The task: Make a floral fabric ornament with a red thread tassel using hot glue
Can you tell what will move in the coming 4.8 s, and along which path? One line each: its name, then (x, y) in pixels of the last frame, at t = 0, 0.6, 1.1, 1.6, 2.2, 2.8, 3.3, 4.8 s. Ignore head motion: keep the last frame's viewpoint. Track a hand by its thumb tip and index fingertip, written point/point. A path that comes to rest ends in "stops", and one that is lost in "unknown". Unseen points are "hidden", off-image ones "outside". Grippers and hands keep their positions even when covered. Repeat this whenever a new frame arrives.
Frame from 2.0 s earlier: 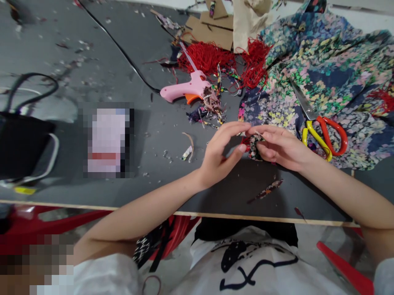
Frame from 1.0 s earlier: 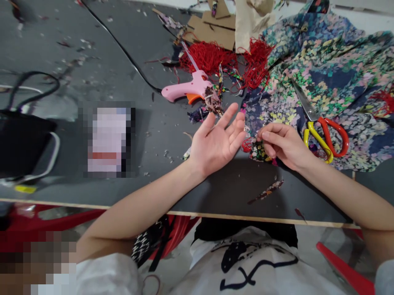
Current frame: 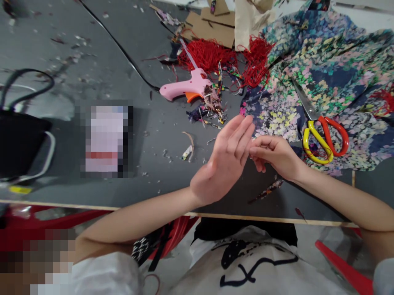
floral fabric ornament with red thread loop: (259, 149) (259, 149) (259, 149) (259, 149) (261, 149) (275, 131) (255, 157) (264, 144)
pink hot glue gun: (190, 85) (190, 85) (192, 79) (184, 60) (180, 62) stops
left hand: (220, 164)/(246, 119) (215, 144)/(245, 120) (198, 94)/(196, 81) (198, 73)/(195, 56) (246, 148)/(250, 141) (240, 135)/(244, 136) (246, 140)/(254, 132) (265, 162)/(254, 157)
right hand: (247, 151)/(252, 154) (257, 135)/(262, 143) (263, 122)/(267, 132) (261, 129)/(264, 128) (265, 142)/(265, 137) (270, 138)/(259, 125) (248, 158)/(253, 160) (258, 141)/(270, 153)

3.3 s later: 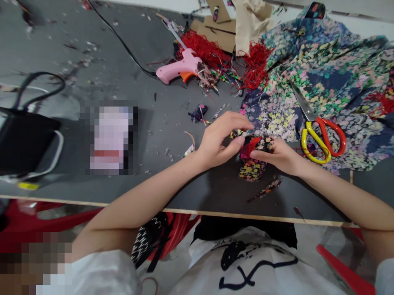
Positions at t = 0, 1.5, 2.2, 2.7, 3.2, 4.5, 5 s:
floral fabric ornament with red thread loop: (253, 154) (261, 142) (260, 146) (261, 147) (261, 150) (259, 151) (258, 147)
left hand: (244, 139)/(253, 131) (263, 161)/(253, 156) (251, 150)/(257, 148) (258, 153)/(254, 156) (258, 164)/(263, 142) (265, 159)/(277, 152) (265, 161)/(272, 158)
right hand: (247, 157)/(252, 159) (256, 140)/(268, 152) (255, 156)/(254, 159) (259, 143)/(269, 158) (259, 159)/(256, 162) (279, 145)/(273, 142) (278, 134)/(274, 138)

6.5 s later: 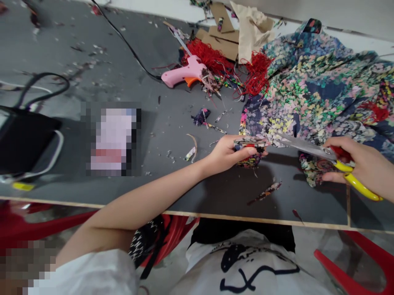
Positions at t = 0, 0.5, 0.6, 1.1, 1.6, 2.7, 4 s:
scissors with red and yellow handles: (332, 157) (324, 158) (324, 157) (320, 156) (321, 157) (315, 155) (309, 154)
left hand: (259, 151)/(266, 147) (259, 156)/(267, 152) (259, 157)/(267, 154) (260, 161)/(267, 159) (261, 163)/(267, 158) (262, 164)/(263, 164) (261, 165)/(259, 166)
right hand: (314, 173)/(321, 152) (318, 177)/(314, 150) (320, 176)/(314, 149) (320, 173)/(311, 149) (321, 173)/(314, 156) (313, 174)/(305, 149) (306, 172)/(299, 151)

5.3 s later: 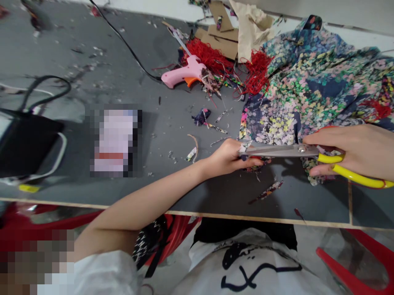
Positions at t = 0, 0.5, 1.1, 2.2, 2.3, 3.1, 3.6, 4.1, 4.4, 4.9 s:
floral fabric ornament with red thread loop: (255, 158) (255, 158) (250, 146) (261, 144) (260, 145) (249, 148) stops
scissors with red and yellow handles: (308, 152) (311, 144) (293, 134) (300, 134) (300, 134) (293, 134) (311, 135) (313, 149) (310, 149) (310, 150)
left hand: (264, 167)/(261, 167) (264, 164)/(273, 158) (257, 145)/(266, 133) (262, 147)/(249, 142) (261, 151)/(253, 139) (262, 136)/(261, 142) (261, 147)/(262, 146) (259, 147)/(263, 146) stops
right hand: (311, 168)/(306, 149) (308, 159)/(308, 141) (288, 136)/(287, 140) (262, 145)/(255, 138) (259, 146)/(252, 144) (300, 147)/(295, 127) (311, 145)/(304, 126) (303, 165)/(307, 139) (300, 164)/(305, 141) (301, 162)/(306, 141)

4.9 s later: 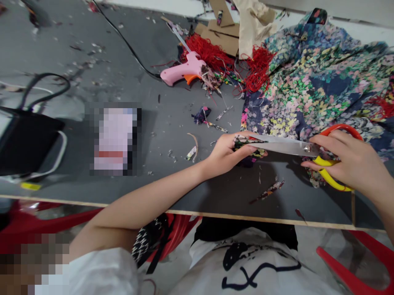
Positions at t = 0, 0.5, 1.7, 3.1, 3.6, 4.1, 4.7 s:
left hand: (259, 147)/(266, 147) (260, 147)/(264, 148) (260, 141)/(260, 136) (261, 141)/(259, 138) (261, 142)/(259, 138) (262, 142)/(260, 138) (263, 143)/(262, 145)
right hand: (303, 162)/(309, 141) (306, 160)/(311, 141) (307, 150)/(313, 138) (308, 153)/(317, 139) (309, 151)/(316, 140) (306, 154)/(317, 139) (299, 154)/(310, 137)

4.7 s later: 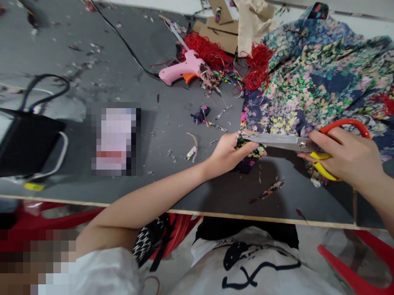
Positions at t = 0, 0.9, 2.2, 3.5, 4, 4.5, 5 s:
floral fabric ornament with red thread loop: (250, 152) (249, 148) (263, 156) (257, 153) (272, 142) (274, 146) (266, 150)
scissors with red and yellow handles: (309, 145) (303, 127) stops
left hand: (262, 143)/(262, 144) (253, 138)/(256, 136) (261, 162)/(260, 161) (254, 141)/(256, 125) (254, 147)/(264, 133) (262, 142)/(250, 154) (259, 155)/(254, 155)
right hand: (300, 153)/(311, 136) (316, 128)/(317, 116) (256, 164)/(271, 164) (254, 151)/(277, 151) (270, 130)/(273, 134) (274, 138)/(270, 136) (263, 147)/(281, 149)

